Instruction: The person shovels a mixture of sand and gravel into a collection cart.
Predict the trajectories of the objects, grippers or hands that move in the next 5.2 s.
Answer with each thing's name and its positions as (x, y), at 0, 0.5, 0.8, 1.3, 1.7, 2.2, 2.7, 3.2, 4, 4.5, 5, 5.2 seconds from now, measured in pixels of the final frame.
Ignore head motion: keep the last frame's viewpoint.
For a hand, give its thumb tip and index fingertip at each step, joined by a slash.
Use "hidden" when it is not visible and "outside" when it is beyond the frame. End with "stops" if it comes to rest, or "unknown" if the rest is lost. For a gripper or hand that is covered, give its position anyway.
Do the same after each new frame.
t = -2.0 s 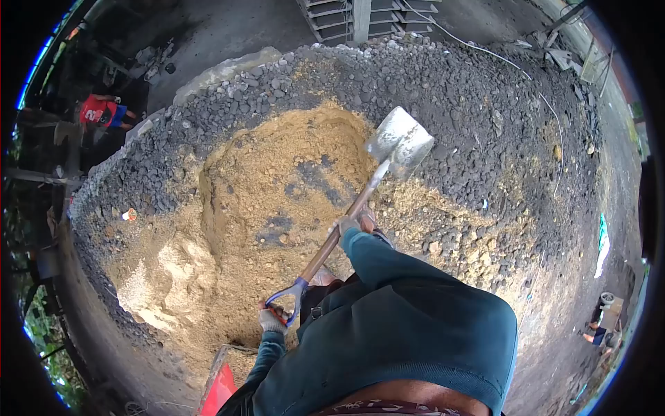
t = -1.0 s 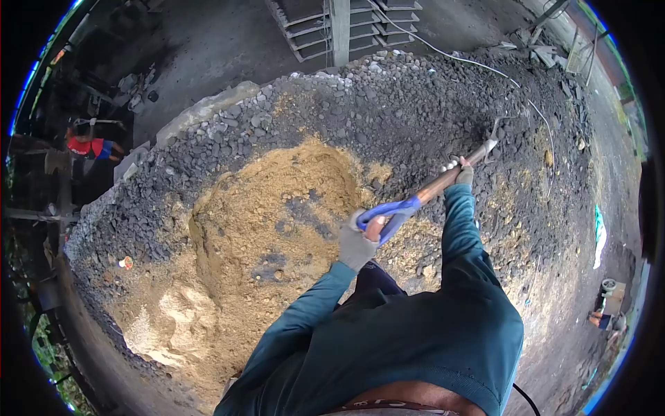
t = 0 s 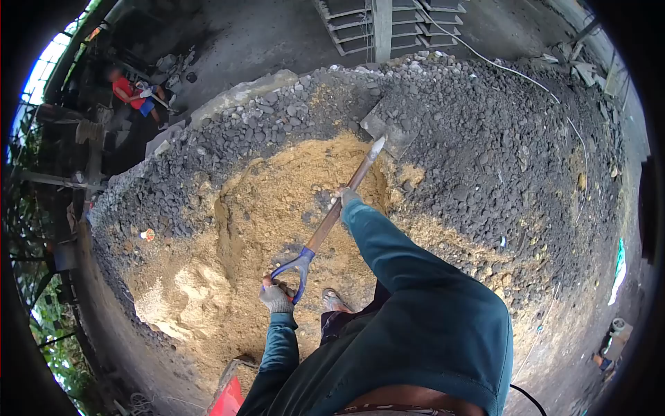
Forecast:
shovel with blue D-handle: (341, 205) (472, 220) (352, 257) (375, 222) (465, 240) (345, 264) (446, 253) (355, 271) (489, 235) (351, 262) (490, 252) (489, 284)
left hand: (264, 273)/(277, 282) (380, 266)/(378, 266) (256, 330)/(268, 338) (288, 267)/(296, 278) (381, 282)/(380, 280) (245, 313)/(254, 323) (371, 272)/(371, 279) (251, 333)/(263, 343) (428, 273)/(421, 264) (247, 311)/(256, 322) (454, 278)/(448, 272) (449, 357)/(455, 329)
right hand: (341, 187)/(338, 189) (491, 189)/(488, 190) (337, 260)/(336, 262) (387, 196)/(385, 199) (481, 209)/(478, 212) (338, 257)/(336, 259) (459, 232)/(458, 234) (352, 259)/(350, 261) (501, 208)/(498, 211) (376, 244)/(375, 244) (504, 232)/(501, 235) (505, 254)/(501, 257)

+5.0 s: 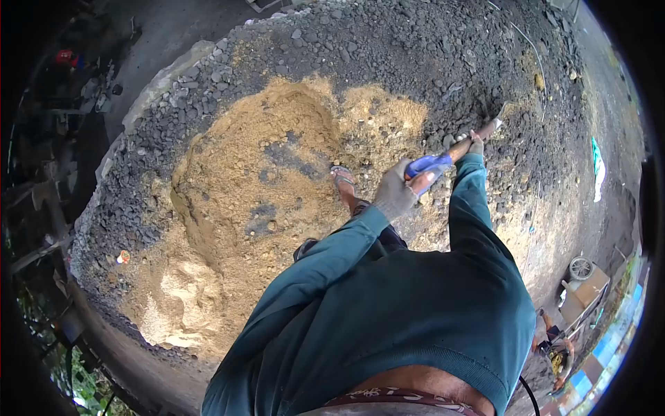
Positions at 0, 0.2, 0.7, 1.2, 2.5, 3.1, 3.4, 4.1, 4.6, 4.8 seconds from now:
shovel with blue D-handle: (458, 151) (467, 182) (408, 285) (471, 264) (466, 213) (455, 188) (453, 196) (459, 231) (377, 228) (366, 242)
left hand: (424, 181)/(416, 178) (447, 272)/(443, 237) (376, 244)/(377, 249) (441, 225)/(438, 226) (455, 181)/(451, 181) (453, 162)/(449, 161) (434, 166)/(433, 168) (442, 205)/(442, 205) (384, 206)/(383, 208) (372, 222)/(370, 222)
right hand: (468, 131)/(465, 135) (476, 151)/(472, 155) (439, 287)/(418, 281) (545, 305)/(549, 295) (516, 262)/(522, 249) (525, 233)/(528, 218) (503, 245)/(509, 227) (518, 272)/(521, 260) (442, 256)/(442, 244) (431, 263)/(429, 255)

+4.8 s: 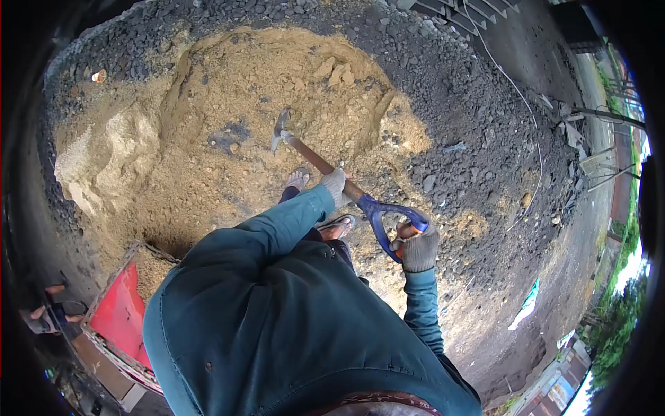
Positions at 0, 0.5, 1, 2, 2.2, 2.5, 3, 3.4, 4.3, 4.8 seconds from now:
shovel with blue D-handle: (338, 179) (334, 179) (353, 227) (368, 259) (391, 288) (430, 298) (431, 214) (456, 227) (425, 243) (376, 276)
left hand: (346, 174)/(345, 174) (344, 176)/(343, 176) (354, 218)/(351, 219) (372, 255)/(369, 256) (388, 273)/(385, 273) (426, 267)/(424, 269) (432, 196)/(429, 198) (462, 220)/(458, 224) (422, 229)/(418, 230) (388, 278)/(387, 279)
right hand: (396, 222)/(398, 215) (362, 224)/(375, 213) (389, 289)/(403, 278) (393, 320)/(403, 315) (405, 353)/(416, 343) (454, 381)/(472, 378) (450, 273)/(467, 259) (481, 327)/(502, 307) (427, 330)/(435, 323) (377, 348)/(376, 350)

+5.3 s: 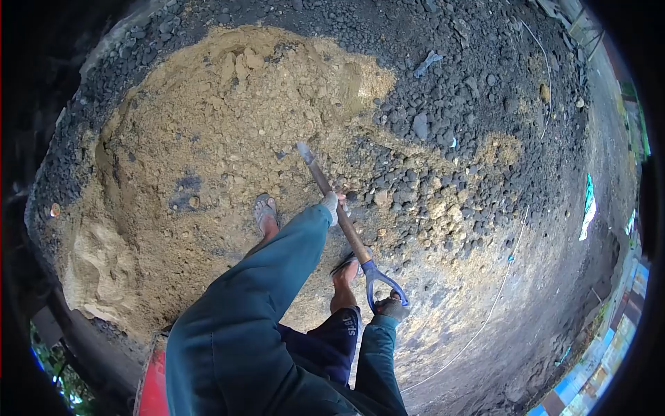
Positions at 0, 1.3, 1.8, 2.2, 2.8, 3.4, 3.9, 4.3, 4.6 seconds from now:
shovel with blue D-handle: (337, 208) (166, 399) (384, 274) (364, 230) (287, 256) (256, 373) (345, 273) (286, 215) (256, 293)
left hand: (343, 195)/(342, 197) (140, 372)/(150, 368) (394, 267)/(396, 269) (375, 225)/(374, 227) (269, 239)/(276, 245) (215, 359)/(229, 358) (352, 265)/(351, 268) (285, 195)/(284, 197) (231, 272)/(244, 279)
right hand: (395, 292)/(393, 295) outside/(260, 408) (464, 333)/(465, 331) (436, 302)/(435, 304) (422, 275)/(425, 268) (385, 340)/(389, 335) (411, 348)/(412, 346) (361, 273)/(364, 273) (372, 298)/(378, 290)

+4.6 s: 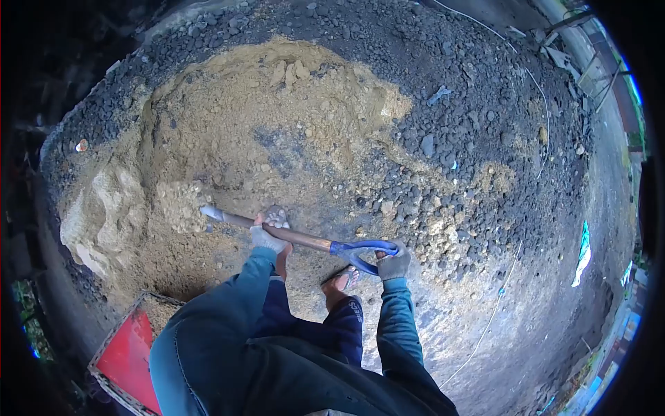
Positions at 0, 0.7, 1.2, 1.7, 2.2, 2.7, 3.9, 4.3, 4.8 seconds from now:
shovel with blue D-handle: (279, 233) (366, 268) (368, 203) (346, 228) (235, 338) (362, 246) (229, 220) (131, 345) (284, 183)
left hand: (259, 215)/(268, 224) (379, 274)/(377, 277) (375, 196)/(372, 196) (334, 207)/(337, 215) (170, 313)/(190, 310) (375, 244)/(373, 249) (218, 213)/(221, 212) (130, 338)/(137, 331) (280, 168)/(286, 177)
right hand: (378, 251)/(384, 245) (399, 363)/(399, 363) (399, 276)/(401, 276) (427, 274)/(431, 273) (351, 325)/(356, 317) (414, 345)/(412, 345) (337, 143)/(336, 140) (139, 322)/(116, 304) (410, 219)/(410, 221)

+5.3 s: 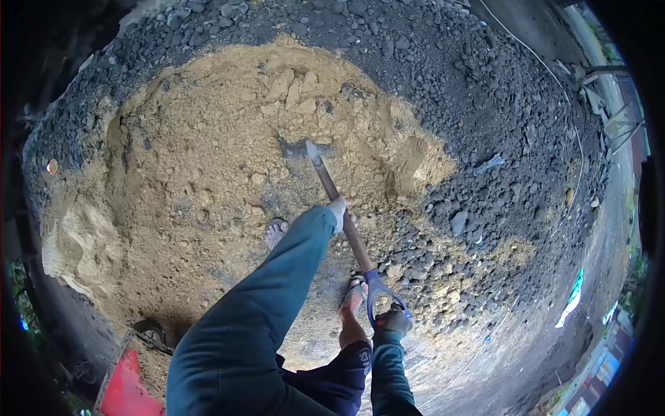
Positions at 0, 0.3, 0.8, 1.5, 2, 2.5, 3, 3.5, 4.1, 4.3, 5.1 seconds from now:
shovel with blue D-handle: (342, 213) (339, 217) (266, 294) (314, 299) (301, 196) (200, 355) (299, 314) (260, 235) (176, 383) (212, 333) (239, 316)
left hand: (352, 207)/(351, 209) (344, 201)/(345, 203) (237, 275)/(249, 282) (327, 294)/(327, 301) (302, 179)/(302, 181) (157, 336)/(172, 339) (312, 309)/(316, 315) (265, 220)/(266, 221) (148, 360)/(162, 365) (208, 313)/(221, 313) (261, 301)/(262, 301)
right hand: (398, 310)/(396, 312) (395, 301)/(397, 300) (405, 290)/(408, 286) (425, 354)/(426, 349) (393, 255)/(390, 258) (318, 336)/(320, 326) (417, 364)/(416, 364) (339, 302)/(348, 296) (288, 381)/(297, 371) (334, 363)/(338, 358) (333, 387)/(334, 383)

